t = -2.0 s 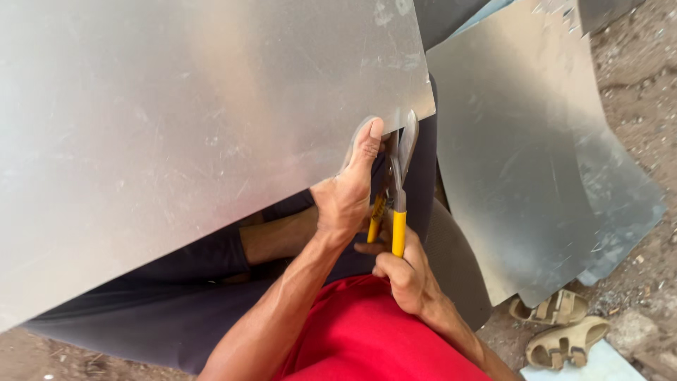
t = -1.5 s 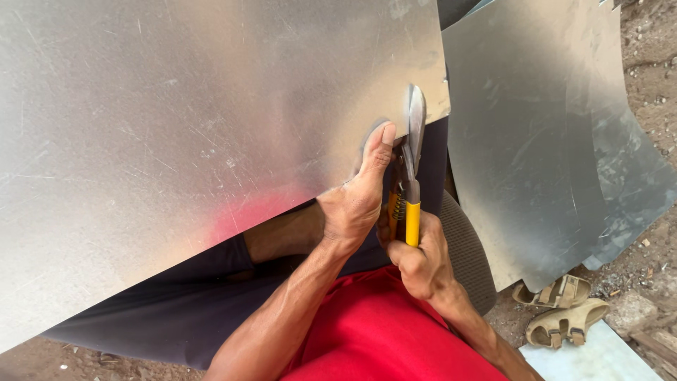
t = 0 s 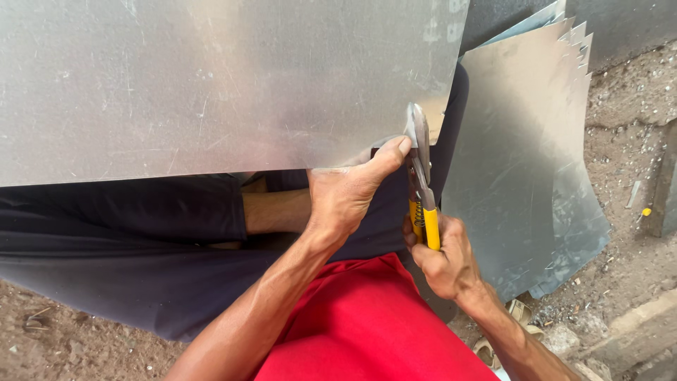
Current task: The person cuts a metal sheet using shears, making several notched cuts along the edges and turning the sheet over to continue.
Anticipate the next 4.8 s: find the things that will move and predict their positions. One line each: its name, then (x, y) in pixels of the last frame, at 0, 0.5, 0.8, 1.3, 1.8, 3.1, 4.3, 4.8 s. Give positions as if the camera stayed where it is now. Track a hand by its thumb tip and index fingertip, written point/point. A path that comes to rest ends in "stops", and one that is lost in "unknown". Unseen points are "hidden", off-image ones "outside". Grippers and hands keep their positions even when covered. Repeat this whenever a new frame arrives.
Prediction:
yellow-handled metal shears: (422, 185) (396, 207) (407, 212) (406, 212) (408, 218) (397, 207) (262, 179) (291, 168)
silver metal sheet: (227, 83) (179, 53) (200, 60) (241, 35) (248, 55) outside (43, 37) (112, 67)
left hand: (403, 145)/(395, 132) (413, 146)/(403, 136) (307, 146)/(296, 133) (318, 149)/(321, 136) (287, 176)/(291, 174) (227, 124)/(203, 84) (80, 182)/(46, 133) (93, 133)/(125, 139)
right hand: (420, 247)/(412, 236) (403, 259)/(396, 252) (414, 263)/(409, 259) (421, 264)/(415, 258) (432, 263)/(422, 253) (425, 247)/(424, 240) (294, 229)/(287, 221) (330, 210)/(327, 206)

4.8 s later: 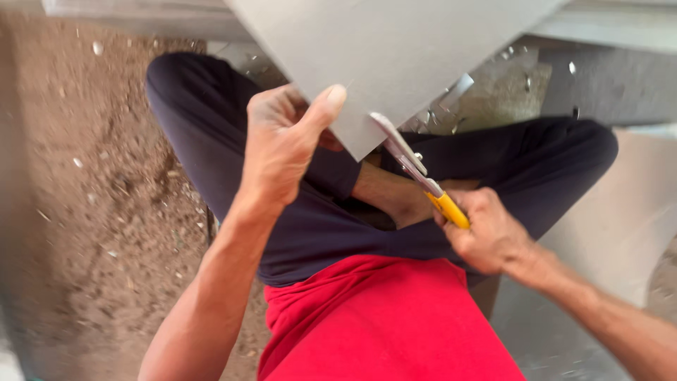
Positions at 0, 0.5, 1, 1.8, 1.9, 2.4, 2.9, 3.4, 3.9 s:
yellow-handled metal shears: (423, 178) (473, 218) (475, 204) (466, 224) (476, 240) (506, 236) (496, 222) (494, 225) (416, 214)
silver metal sheet: (386, 48) (371, 74) (381, 75) (353, 56) (352, 58) (415, 67) (430, 95) (438, 88) (376, 74)
left hand: (340, 91)/(344, 104) (473, 159)/(468, 155) (477, 149)/(476, 144) (512, 148)/(496, 152) (501, 159)/(481, 151) (457, 163)/(448, 151) (518, 177)/(512, 168) (518, 169)/(511, 162) (351, 186)/(316, 132)
right hand: (448, 227)/(442, 222) (457, 276)/(443, 226) (466, 262)/(450, 219) (465, 269)/(461, 263) (455, 277)/(454, 272) (470, 285)/(461, 258) (473, 268)/(466, 251) (463, 274)/(450, 258) (450, 275)/(411, 221)

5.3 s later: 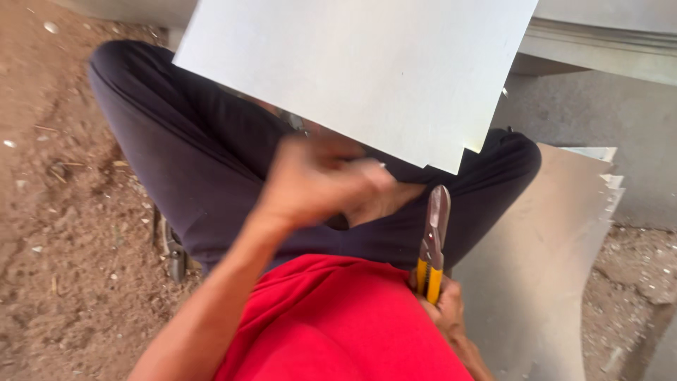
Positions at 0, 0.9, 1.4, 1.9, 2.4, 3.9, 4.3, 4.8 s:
yellow-handled metal shears: (433, 249) (375, 211) (382, 236) (375, 228) (375, 228) (382, 224) (381, 219) (338, 194)
silver metal sheet: (365, 58) (458, 81) (458, 51) (511, 150) (597, 277) (533, 244) stops
left hand: (366, 153)/(355, 148) (321, 164)/(285, 154) (379, 97)/(384, 57) (498, 319)/(492, 286) outside (534, 285)/(537, 267) outside (143, 162)/(130, 145)
right hand: (411, 291)/(415, 287) (396, 263)/(389, 252) (383, 279)/(380, 275) (366, 278)/(365, 265) (364, 281)/(360, 274) (369, 280)/(359, 270) (374, 272)/(368, 264) (359, 241)/(349, 224)

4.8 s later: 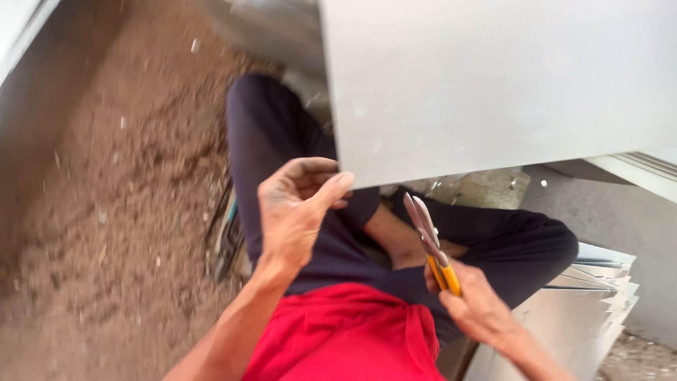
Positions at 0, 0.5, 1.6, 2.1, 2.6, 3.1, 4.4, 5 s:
yellow-handled metal shears: (433, 248) (409, 212) (474, 299) (499, 266) (503, 269) (514, 311) (499, 344) (497, 275)
silver metal sheet: (497, 79) (410, 75) (590, 154) (604, 172) (605, 186) (487, 136) (536, 165) (519, 151)
left hand: (347, 178)/(334, 161) (322, 179)/(303, 175) (517, 199)/(511, 205) (501, 193)/(499, 179) (542, 132)/(509, 155) (542, 236)/(534, 237) (494, 195)/(489, 187) (477, 217)/(477, 192)
right hand: (445, 294)/(434, 277) (449, 249)/(428, 217) (463, 353)/(464, 339) (499, 313)/(484, 290) (504, 312)/(501, 314) (483, 347)/(473, 314) outside/(480, 343) (515, 333)/(486, 289)

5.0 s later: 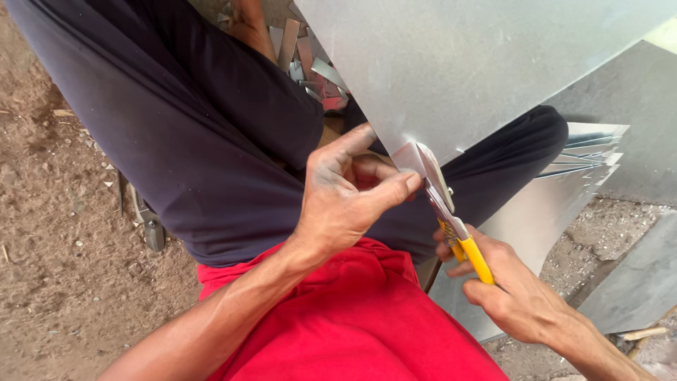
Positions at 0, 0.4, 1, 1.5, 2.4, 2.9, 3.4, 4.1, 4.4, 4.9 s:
yellow-handled metal shears: (450, 219) (448, 217) (447, 223) (435, 255) (477, 214) (476, 204) (473, 246) (456, 222) (444, 222) (433, 186)
silver metal sheet: (465, 58) (452, 56) (463, 55) (455, 46) (410, 12) (410, 17) outside outside outside outside
left hand: (415, 177)/(412, 135) (411, 183)/(409, 140) (440, 177)/(421, 169) (421, 175)/(429, 160) (507, 161)/(502, 149) (508, 164)/(500, 155) (555, 173)/(535, 157) (522, 194)/(506, 168) (526, 153)/(502, 120) outside
right hand: (472, 288)/(439, 233) (468, 270)/(451, 247) (456, 272)/(449, 251) (438, 299)/(434, 285) (447, 263)/(442, 212) (441, 239)/(437, 236) (448, 277)/(442, 270) (441, 265)/(437, 255) (425, 264)/(420, 251) (415, 237)/(404, 228)

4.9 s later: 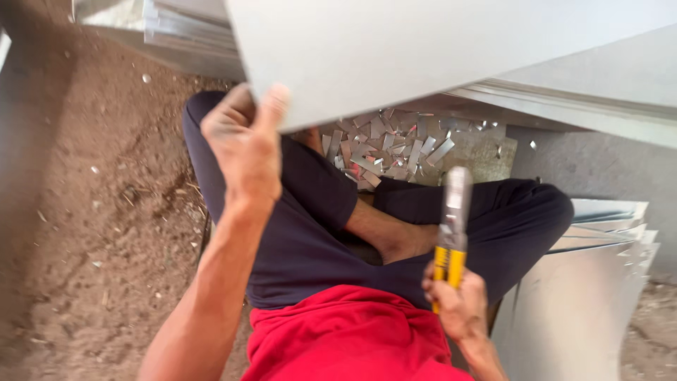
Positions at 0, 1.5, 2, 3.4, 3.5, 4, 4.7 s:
yellow-handled metal shears: (452, 238) (454, 226) (462, 236) (470, 217) (479, 220) (465, 232) (404, 188)
silver metal sheet: (407, 42) (353, 84) (384, 101) (370, 102) (367, 89) (372, 55) (387, 46)
left hand: (278, 89)/(282, 87) (408, 155)/(411, 162) (459, 172)/(460, 173) (456, 184)/(455, 182) (435, 176)/(430, 174) (390, 147)/(394, 144) (325, 136)/(296, 94)
right hand: (437, 284)/(428, 276) (442, 280)/(429, 252) (446, 279)/(432, 243) (457, 239)/(453, 227) (488, 259)/(490, 247) (461, 278)/(455, 267) (427, 246)/(395, 214)

